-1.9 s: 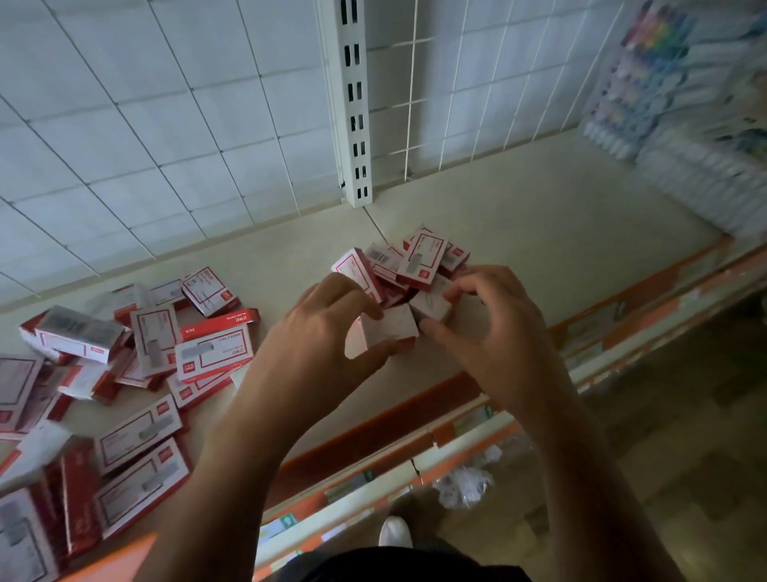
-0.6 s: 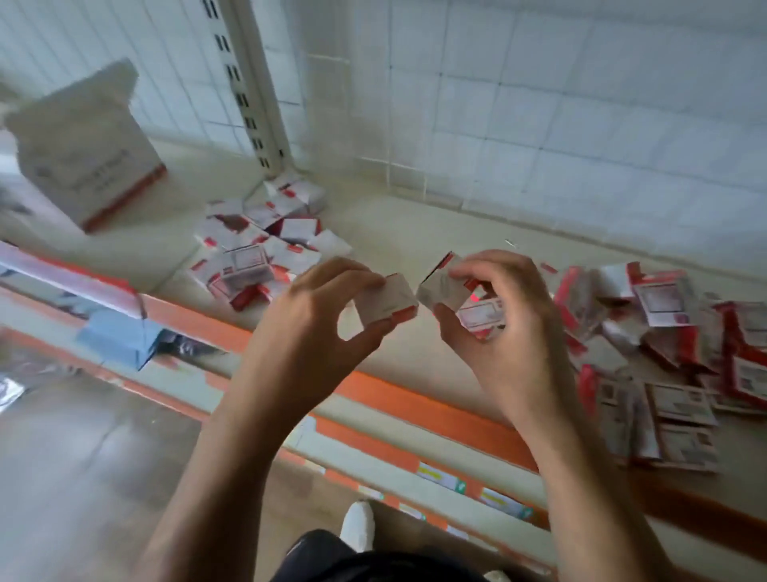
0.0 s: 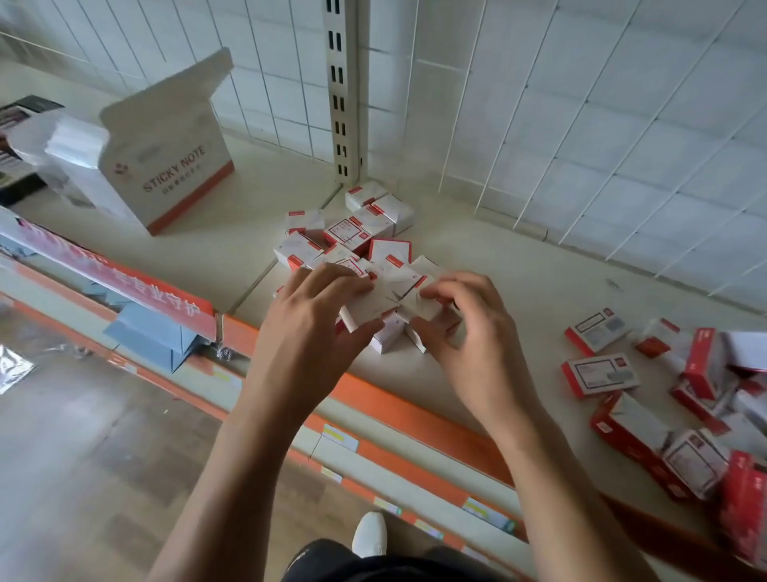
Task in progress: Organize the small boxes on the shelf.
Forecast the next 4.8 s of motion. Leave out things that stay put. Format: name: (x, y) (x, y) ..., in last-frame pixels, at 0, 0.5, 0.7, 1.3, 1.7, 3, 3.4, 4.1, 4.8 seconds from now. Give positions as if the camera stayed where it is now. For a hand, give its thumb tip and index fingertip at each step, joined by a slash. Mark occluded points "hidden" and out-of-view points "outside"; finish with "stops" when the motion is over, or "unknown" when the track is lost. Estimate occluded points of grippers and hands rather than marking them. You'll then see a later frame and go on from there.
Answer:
small white box with red marks: (368, 305) (381, 296) (386, 292) stops
small white box with red marks: (423, 301) (434, 276) stops
white box with orange-red band: outside outside outside outside outside outside outside outside (422, 328)
left hand: (380, 322)/(366, 285) (442, 304)/(430, 277) (596, 329)/(588, 305) outside outside outside outside outside (355, 342)/(350, 312)
right hand: (420, 321)/(428, 294) (493, 319)/(499, 288) (647, 356)/(660, 324) outside outside outside outside outside (408, 358)/(416, 304)

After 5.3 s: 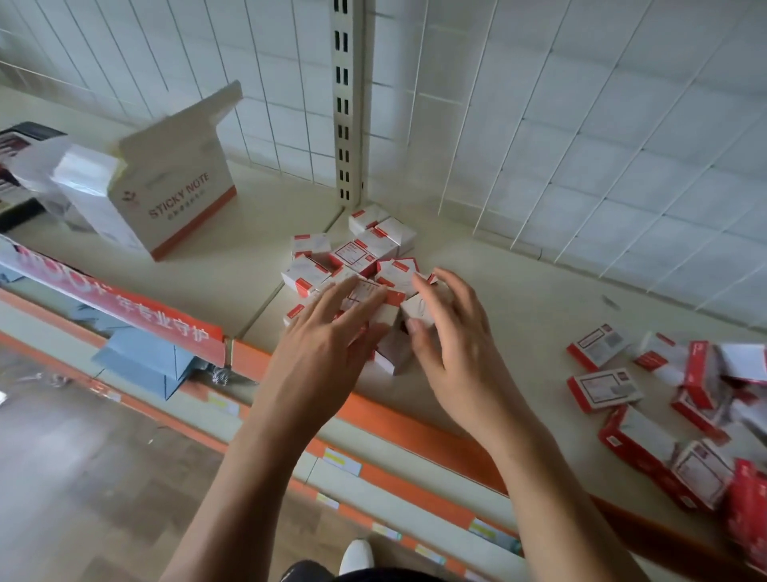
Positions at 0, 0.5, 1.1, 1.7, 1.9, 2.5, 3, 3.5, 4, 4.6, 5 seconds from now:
white box with orange-red band: (421, 308) (438, 296) (442, 333) stops
chunky red box with white top: (639, 437) (639, 437) (639, 437) (639, 437) (644, 441) (705, 424) (535, 321) (384, 299) (378, 284) hidden hidden
flat red and white staple box: (604, 389) (604, 389) (604, 389) (604, 389) (604, 389) (604, 391) (449, 329) (314, 321) (330, 301) outside outside
left hand: (381, 324)/(383, 290) (409, 317)/(414, 278) (399, 332)/(422, 285) (610, 407)/(631, 378) (609, 404)/(630, 375) (601, 416)/(617, 387) (452, 356)/(462, 316) (313, 354)/(313, 309) (329, 333)/(333, 288) outside outside
right hand: (415, 316)/(418, 276) (430, 305)/(439, 265) (433, 340)/(453, 290) (678, 438)/(681, 388) (636, 456)/(655, 408) (707, 447)/(720, 400) (528, 350)/(537, 299) (385, 314)/(379, 276) (391, 298)/(396, 262) outside outside

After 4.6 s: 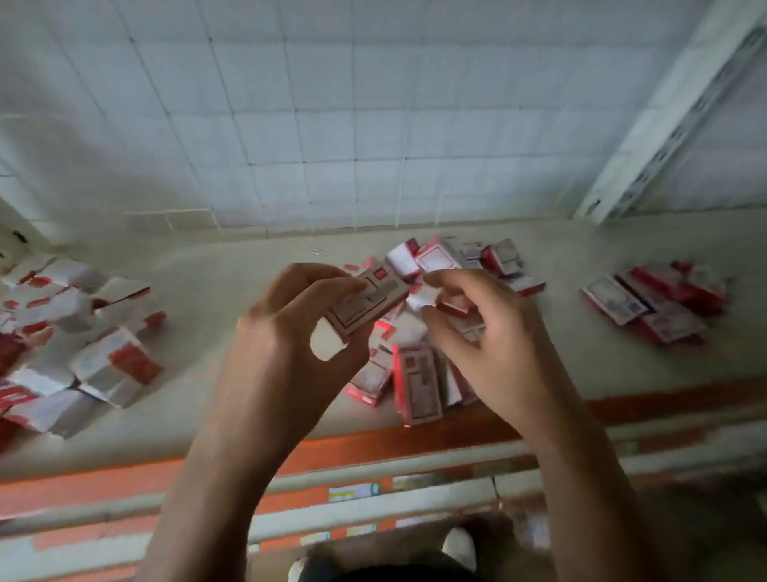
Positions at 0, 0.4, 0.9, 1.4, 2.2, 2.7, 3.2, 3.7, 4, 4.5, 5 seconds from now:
flat red and white staple box: (366, 299) (630, 311) (658, 317) (671, 312) (671, 312) (671, 312) hidden hidden hidden hidden hidden
flat red and white staple box: (418, 384) (418, 384) (418, 384) (418, 384) (417, 382) (393, 378) (228, 401) outside outside (260, 326) (593, 323)
flat red and white staple box: hidden (447, 370) (447, 370) (447, 371) (447, 373) (446, 353) (313, 345) (48, 370) (43, 349) (322, 312) (659, 312)
left hand: (359, 330)/(362, 289) (655, 335)/(665, 300) (701, 334)/(684, 309) (595, 333)/(581, 313) (436, 417)/(427, 350) (431, 401)/(392, 348) (259, 421)/(226, 365) outside outside (266, 354)/(258, 299) (621, 349)/(609, 297)
right hand: (426, 310)/(426, 279) (717, 314)/(704, 287) outside/(763, 297) (617, 306)/(606, 279) (478, 397)/(467, 330) (460, 387)/(447, 319) (309, 378)/(303, 320) (16, 414)/(18, 346) (13, 389)/(17, 327) (306, 337)/(329, 285) (646, 329)/(673, 287)

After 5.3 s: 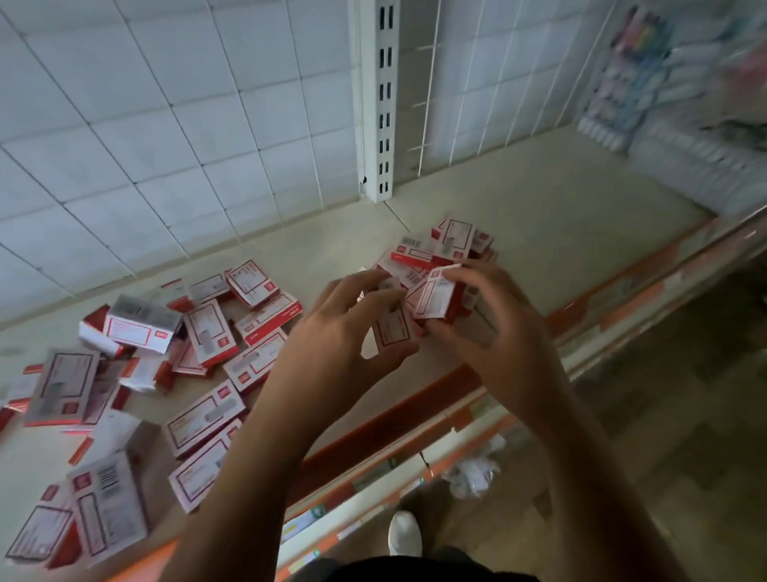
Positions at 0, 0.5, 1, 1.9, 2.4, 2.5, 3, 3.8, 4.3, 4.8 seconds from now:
flat red and white staple box: (391, 319) (395, 283) (400, 259) (383, 277) stops
flat red and white staple box: (437, 294) (426, 260) (429, 234) (435, 246) stops
red and white box with barcode: (141, 324) (141, 324) (141, 324) (141, 324) (141, 324) (149, 327) (142, 321) outside outside outside
chunky red box with white top: (98, 330) (98, 330) (98, 330) (98, 330) (98, 330) (97, 330) (92, 331) (84, 332) outside outside
left hand: (414, 347)/(402, 293) (419, 301)/(407, 253) (421, 273)/(410, 227) (196, 383)/(179, 345) (122, 391)/(87, 336) (141, 365)/(98, 309) (139, 348)/(91, 290) outside outside outside
right hand: (432, 320)/(447, 270) (429, 288)/(433, 236) (429, 258)/(437, 208) (240, 338)/(227, 289) (145, 367)/(147, 306) (158, 360)/(158, 299) (175, 323)/(153, 271) (97, 350)/(27, 331) outside outside

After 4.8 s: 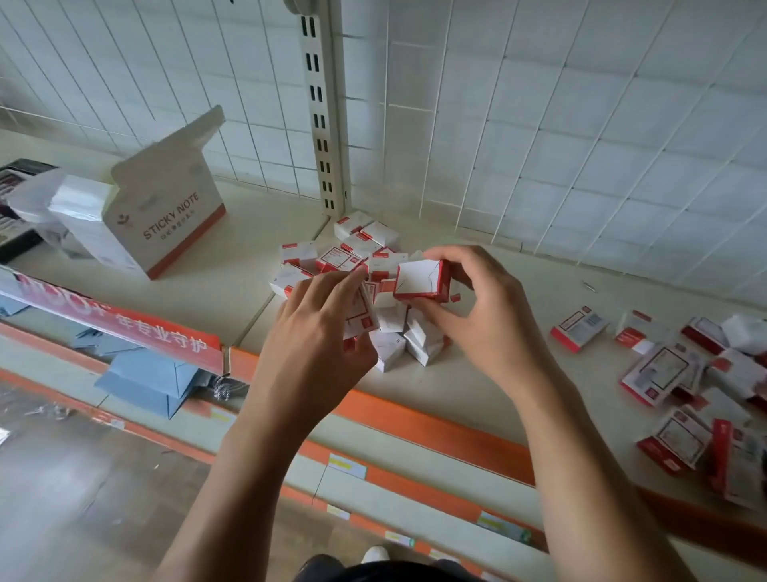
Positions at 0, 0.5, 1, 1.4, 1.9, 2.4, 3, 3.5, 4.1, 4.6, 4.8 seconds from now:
red and white box with barcode: (358, 312) (339, 287) (315, 280) (318, 279) (318, 279) (318, 279) hidden hidden hidden hidden hidden
chunky red box with white top: (422, 280) (413, 284) (402, 274) (404, 289) (404, 289) (404, 289) (404, 289) hidden hidden hidden hidden
flat staple box with barcode: (578, 328) (578, 328) (578, 328) (578, 328) (578, 328) (578, 328) (584, 328) outside outside outside outside
flat red and white staple box: (657, 373) (657, 373) (657, 373) (657, 373) (657, 373) (646, 375) (667, 361) outside outside outside outside
left hand: (365, 338)/(359, 267) (370, 317)/(369, 255) (341, 301)/(323, 244) (348, 294)/(327, 239) (545, 338)/(549, 298) (610, 360)/(619, 321) (586, 341)/(581, 322) outside outside outside outside
right hand: (414, 300)/(429, 256) (402, 287)/(410, 253) (369, 284)/(379, 261) (385, 299)/(396, 249) (575, 350)/(585, 314) (634, 382)/(668, 331) (657, 369)/(695, 326) outside outside outside outside

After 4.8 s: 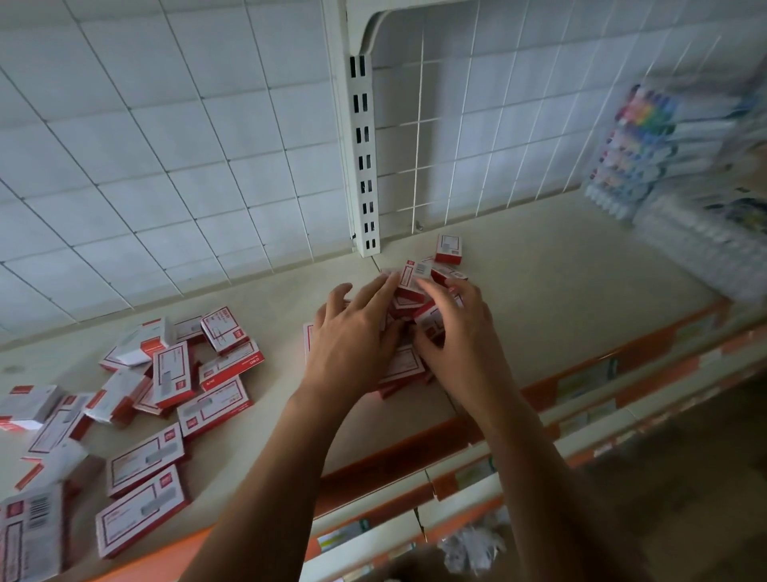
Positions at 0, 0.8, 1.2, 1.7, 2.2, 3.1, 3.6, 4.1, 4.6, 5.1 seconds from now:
flat staple box with barcode: (373, 312) (364, 326) (359, 333) stops
flat red and white staple box: (173, 373) (173, 373) (173, 373) (173, 373) (180, 378) (217, 378) (380, 365) (409, 356) (413, 348) (413, 348)
flat red and white staple box: (230, 364) hidden hidden hidden (202, 368) (275, 354) (422, 361) (447, 356) (414, 383) (366, 422)
left hand: (401, 318)/(393, 266) (274, 374)/(265, 330) (95, 447)/(86, 403) (85, 431)/(79, 385) (181, 397)/(178, 340) (230, 403)/(220, 328) (392, 393)/(391, 329) (415, 389)/(419, 332) (366, 395)/(362, 336) (45, 524)/(43, 461)
right hand: (413, 326)/(424, 271) (298, 357)/(299, 316) (160, 422)/(154, 370) (119, 407)/(168, 361) (193, 382)/(229, 337) (272, 364)/(295, 326) (410, 372)/(429, 341) (426, 367)/(442, 335) (390, 362)/(399, 326) (98, 497)/(78, 442)

